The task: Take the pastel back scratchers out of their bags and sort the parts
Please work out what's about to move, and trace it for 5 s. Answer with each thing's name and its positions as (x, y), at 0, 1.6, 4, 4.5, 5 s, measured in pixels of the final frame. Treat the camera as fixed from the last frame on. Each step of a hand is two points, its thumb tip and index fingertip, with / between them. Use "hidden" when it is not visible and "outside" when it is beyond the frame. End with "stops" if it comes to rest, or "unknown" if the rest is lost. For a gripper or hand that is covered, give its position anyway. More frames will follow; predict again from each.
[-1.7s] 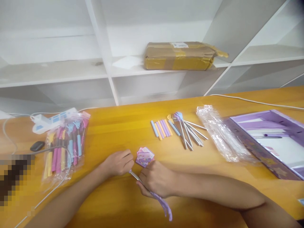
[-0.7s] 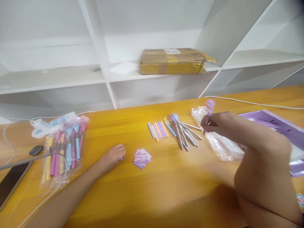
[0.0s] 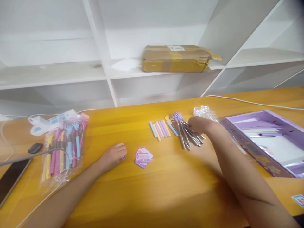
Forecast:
purple handle sleeve: (123, 157) (168, 128) stops
pink claw with metal rod: hidden hidden (109, 152) (127, 173) (124, 169)
pink handle sleeve: hidden hidden (100, 179) (116, 201) (112, 196)
clear plastic bag: hidden hidden (105, 161) (118, 186) (113, 181)
pink label card: hidden hidden (117, 131) (135, 147) (133, 145)
left hand: (123, 151)/(122, 160) (132, 156)/(134, 160) (116, 138)/(118, 133) (134, 154)/(135, 155) (131, 152)/(134, 151)
right hand: (193, 130)/(196, 134) (174, 131)/(171, 130) unknown

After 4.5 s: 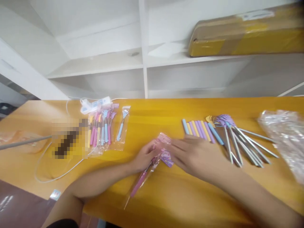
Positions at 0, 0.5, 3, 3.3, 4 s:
pink claw with metal rod: (152, 163) (149, 158) (201, 154) (195, 142) (166, 152)
pink handle sleeve: (139, 184) (136, 178) (168, 154) (167, 148) (156, 161)
clear plastic bag: (145, 172) (140, 166) outside outside outside
pink label card: (163, 141) (161, 138) (173, 152) stops
left hand: (162, 147)/(162, 149) (159, 145)/(162, 144) (161, 153)/(159, 162) (159, 150)/(160, 160) (165, 168)/(155, 170)

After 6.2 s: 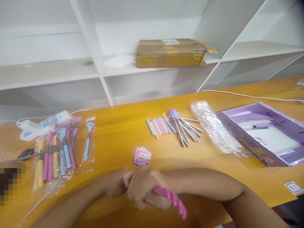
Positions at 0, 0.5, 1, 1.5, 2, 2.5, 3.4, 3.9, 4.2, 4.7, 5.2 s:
pink claw with metal rod: hidden (218, 100) (187, 122) (183, 122) stops
pink handle sleeve: hidden (129, 178) (127, 178) (125, 174) (124, 180) (123, 166) (140, 140) (146, 129) stops
blue claw with metal rod: (90, 130) (90, 130) (90, 130) (90, 130) (90, 130) (90, 130) (88, 128) (120, 149) (122, 152) (120, 154) (121, 151)
blue handle sleeve: (86, 150) (86, 150) (86, 150) (86, 150) (86, 150) (86, 150) (86, 157) (104, 175) (107, 184) (104, 184) (104, 183)
clear plastic bag: (88, 144) (88, 144) (88, 144) (88, 144) (88, 144) (88, 144) (88, 146) (110, 165) (113, 169) stops
pink label card: hidden hidden hidden hidden hidden hidden hidden (130, 132) (128, 136) (130, 139) (134, 130)

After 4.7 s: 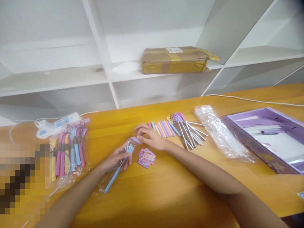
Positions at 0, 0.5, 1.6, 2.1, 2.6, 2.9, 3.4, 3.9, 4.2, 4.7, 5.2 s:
blue claw with metal rod: (127, 152) (128, 150) (138, 147) (133, 138) (135, 135) (123, 136) (134, 156) (138, 166) (140, 185) (135, 204) (140, 209)
blue handle sleeve: (112, 180) (112, 179) (132, 164) (130, 159) (131, 155) (125, 154) hidden hidden hidden (123, 168) (124, 170)
clear plastic bag: (118, 167) (117, 167) (142, 135) (209, 134) (246, 134) (243, 133) stops
pink label card: (135, 140) (139, 131) (143, 161) stops
left hand: (130, 152)/(133, 143) (130, 151)/(133, 147) (131, 169)/(137, 171) (133, 166)/(128, 169) (132, 160)/(130, 168) (131, 155)/(124, 165) (127, 155)/(130, 155) (127, 158)/(129, 159) (125, 161)/(120, 168) (131, 160)/(125, 167) (134, 164)/(127, 170)
right hand: (138, 136)/(138, 139) (143, 125)/(143, 128) (155, 117)/(154, 120) unknown

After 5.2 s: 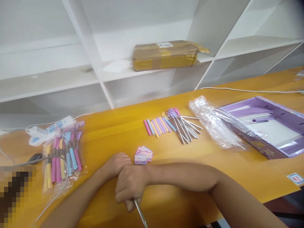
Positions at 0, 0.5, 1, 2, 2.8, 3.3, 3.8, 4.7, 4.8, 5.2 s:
blue claw with metal rod: (138, 208) (142, 221) (150, 226) hidden (188, 125) (187, 127) (189, 128) (198, 133) stops
blue handle sleeve: (119, 171) (120, 172) (118, 175) (110, 177) (124, 138) (142, 138) stops
blue back scratcher: (71, 151) (71, 151) (71, 151) (71, 151) (71, 151) (71, 151) (71, 151) (72, 157) (73, 155) (105, 157)
clear plastic bag: hidden hidden hidden hidden hidden hidden hidden (72, 161) (73, 159) (105, 156)
left hand: (131, 164)/(125, 170) (129, 161)/(123, 167) (127, 159)/(122, 165) (123, 154)/(124, 158) (132, 133)/(130, 136) (143, 134)/(143, 129) (144, 135)/(146, 131) (73, 138)/(59, 137) (73, 136)/(59, 135) (112, 142)/(111, 135)
right hand: (120, 208)/(125, 198) outside/(129, 205) outside/(137, 210) unknown

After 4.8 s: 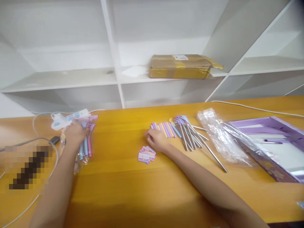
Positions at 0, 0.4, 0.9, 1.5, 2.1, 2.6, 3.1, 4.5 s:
blue back scratcher: (85, 142) (113, 148) (121, 161) (120, 161) (119, 160) (118, 157) (133, 150) (134, 145)
clear plastic bag: (85, 146) (113, 147) (120, 162) (120, 161) (119, 160) (119, 155) (135, 144) (237, 130)
pink label card: hidden (123, 121) (140, 135) (140, 136) (139, 136) (146, 146) stops
left hand: (88, 126)/(77, 123) (121, 136)/(120, 130) (136, 151)/(138, 137) (136, 152)/(139, 139) (134, 152)/(139, 139) (131, 149)/(134, 142) (133, 159)/(138, 156) (133, 149)/(138, 148)
right hand: (149, 135)/(145, 135) (147, 134)/(146, 129) (140, 139)/(141, 134) (144, 136)/(144, 135) (143, 136)/(143, 136) (148, 143)/(151, 145) (144, 129)/(146, 136) (226, 106)/(226, 104)

